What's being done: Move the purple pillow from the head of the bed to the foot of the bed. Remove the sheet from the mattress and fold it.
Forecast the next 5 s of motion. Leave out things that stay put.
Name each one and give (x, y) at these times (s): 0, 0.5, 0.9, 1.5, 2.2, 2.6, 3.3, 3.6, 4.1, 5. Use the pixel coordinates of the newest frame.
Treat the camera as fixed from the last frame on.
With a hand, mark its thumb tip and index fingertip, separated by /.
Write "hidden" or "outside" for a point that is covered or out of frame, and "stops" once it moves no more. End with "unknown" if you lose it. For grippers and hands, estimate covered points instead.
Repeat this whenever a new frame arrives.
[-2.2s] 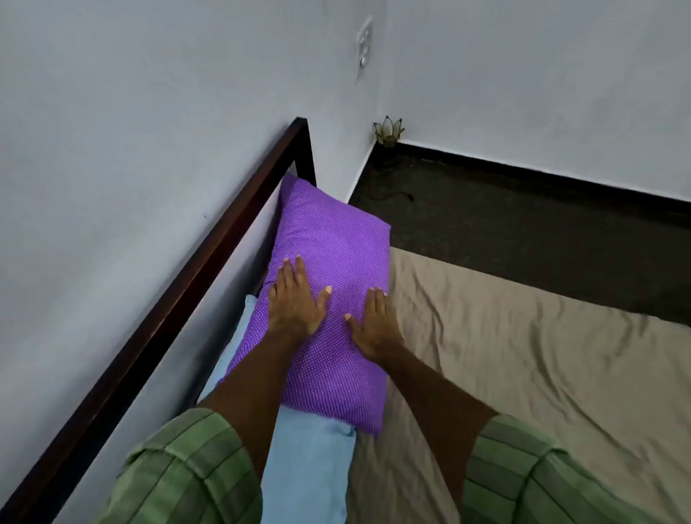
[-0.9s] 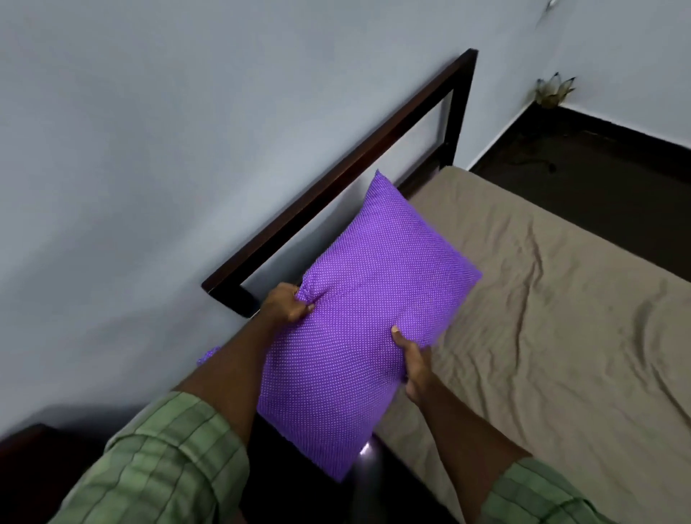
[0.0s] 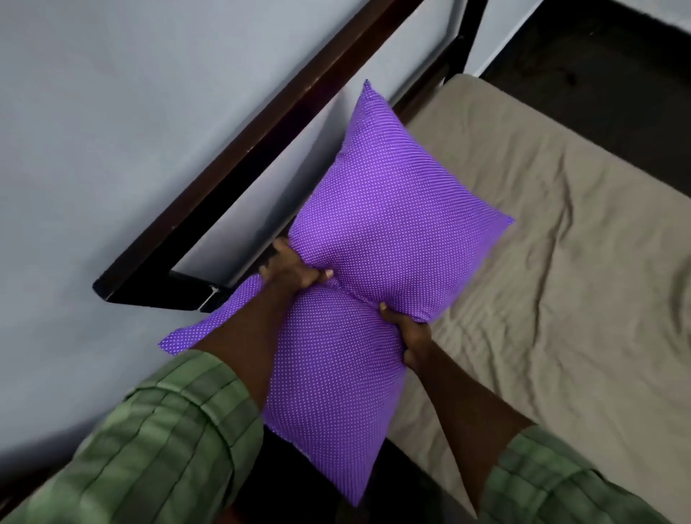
purple dotted pillow: (356, 292) (470, 364) outside outside outside outside outside stops
left hand: (337, 270)/(281, 240) (451, 340)/(384, 284) outside unknown
right hand: (376, 309)/(390, 303) (532, 416)/(539, 392) outside unknown

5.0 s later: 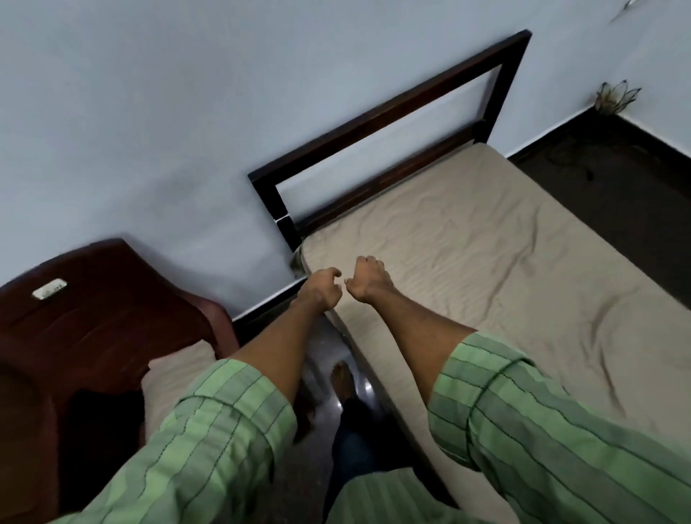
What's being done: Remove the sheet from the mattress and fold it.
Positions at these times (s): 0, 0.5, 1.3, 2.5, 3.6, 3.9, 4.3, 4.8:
beige striped bed sheet: (529, 303) (529, 303) (413, 240) (505, 324) stops
left hand: (338, 287)/(339, 275) (309, 251)/(304, 253) (327, 248)/(323, 256) (332, 271)/(339, 265) outside outside outside outside
right hand: (345, 277)/(360, 262) (318, 257)/(330, 258) (329, 262)/(335, 269) (350, 277)/(362, 272) outside outside outside outside

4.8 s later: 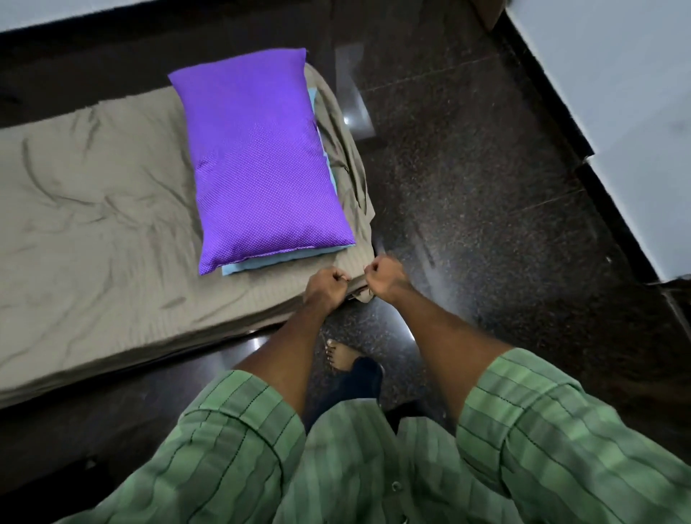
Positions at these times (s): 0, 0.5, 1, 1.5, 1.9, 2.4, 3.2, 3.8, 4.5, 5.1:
beige striped bed sheet: (119, 243) (184, 258) (208, 270) (195, 251) (190, 255) (173, 260) (80, 236) stops
left hand: (343, 280)/(350, 284) (353, 281)/(358, 281) (353, 258)/(364, 267) (340, 256)/(346, 251) (342, 257)/(351, 255) (342, 272)/(352, 269) (394, 188)/(397, 197) (428, 75)/(436, 75) outside (286, 5)/(289, 3)
right hand: (367, 267)/(373, 274) (364, 261)/(376, 258) (366, 248)/(371, 249) (351, 240)/(348, 251) (348, 228)/(340, 225) (361, 240)/(357, 242) (396, 186)/(399, 187) (433, 62)/(434, 68) outside outside/(278, 2)

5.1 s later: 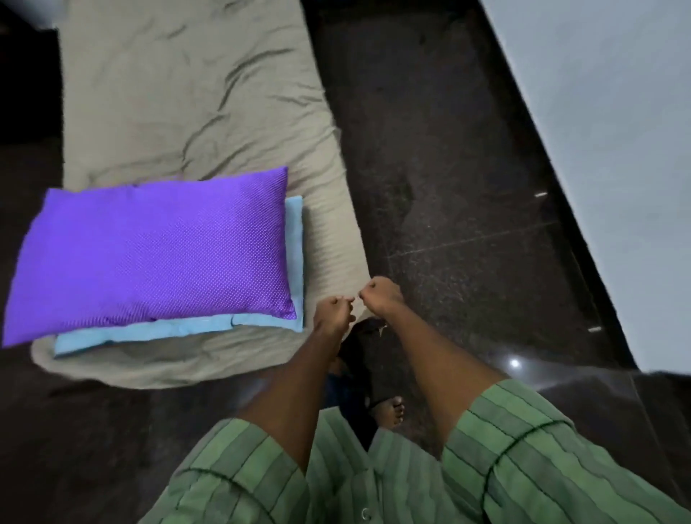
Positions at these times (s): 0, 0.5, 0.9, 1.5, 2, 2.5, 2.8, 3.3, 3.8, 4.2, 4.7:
beige striped bed sheet: (205, 119) (313, 201) (324, 174) (313, 160) (182, 132) stops
left hand: (347, 302)/(354, 305) (351, 302)/(357, 306) (344, 286)/(360, 282) (338, 305)/(347, 309) (364, 237)/(368, 247) (394, 115)/(397, 127) (378, 41)/(388, 50) outside outside outside outside
right hand: (363, 292)/(365, 291) (358, 284)/(373, 287) (350, 273)/(354, 272) (352, 272)/(359, 276) (383, 234)/(382, 241) (404, 124)/(403, 135) (397, 44)/(395, 54) outside outside outside outside

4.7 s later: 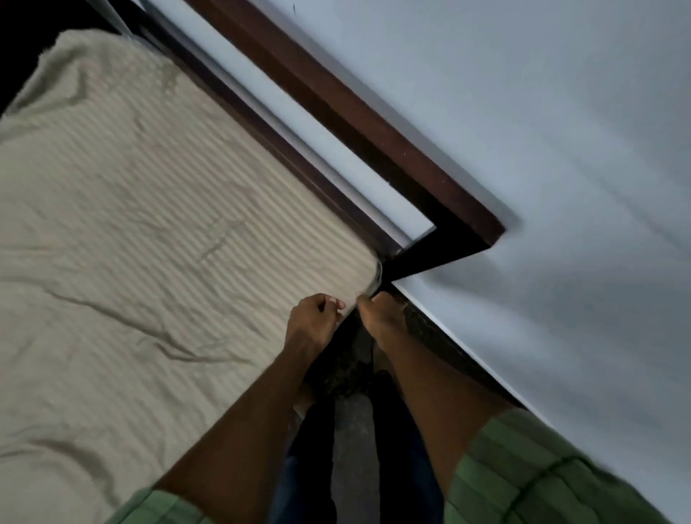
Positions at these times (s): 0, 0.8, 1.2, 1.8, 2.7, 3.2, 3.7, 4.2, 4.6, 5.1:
beige striped bed sheet: (151, 270) (191, 281) (208, 290) (201, 287) (128, 314) (104, 331) (104, 331) (104, 331) outside outside
left hand: (331, 297)/(344, 309) (333, 296)/(352, 316) (339, 297)/(362, 312) (319, 280)/(340, 288) (353, 342)/(345, 335) (306, 372)/(312, 377) outside outside outside outside
right hand: (361, 291)/(372, 301) (362, 269)/(370, 278) (353, 286)/(358, 307) (337, 260)/(329, 265) (386, 276)/(388, 265) (336, 352)/(335, 350) outside outside (131, 515)/(162, 512) outside

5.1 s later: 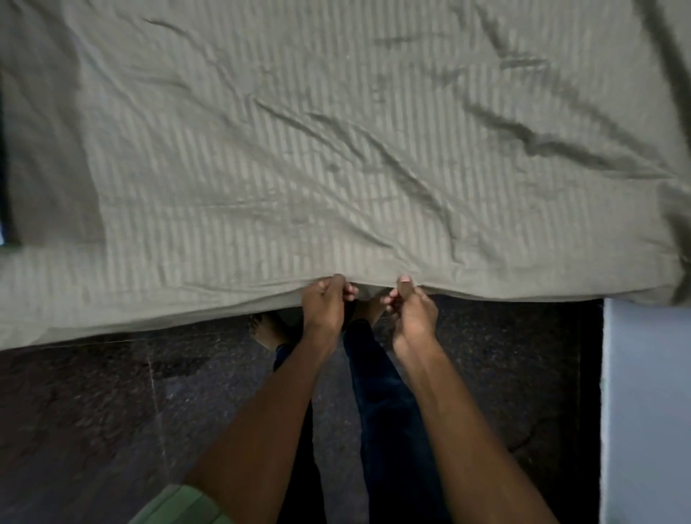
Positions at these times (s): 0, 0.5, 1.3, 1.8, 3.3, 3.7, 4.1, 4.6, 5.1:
beige striped bed sheet: (345, 162) (352, 130) (334, 140) (320, 117) outside outside outside outside outside
left hand: (342, 285)/(354, 291) (339, 230)/(352, 259) (324, 245)/(323, 247) (317, 211)/(316, 212) outside outside outside outside outside
right hand: (401, 279)/(396, 289) (411, 231)/(388, 257) (398, 240)/(397, 248) (343, 221)/(348, 221) outside outside outside outside outside

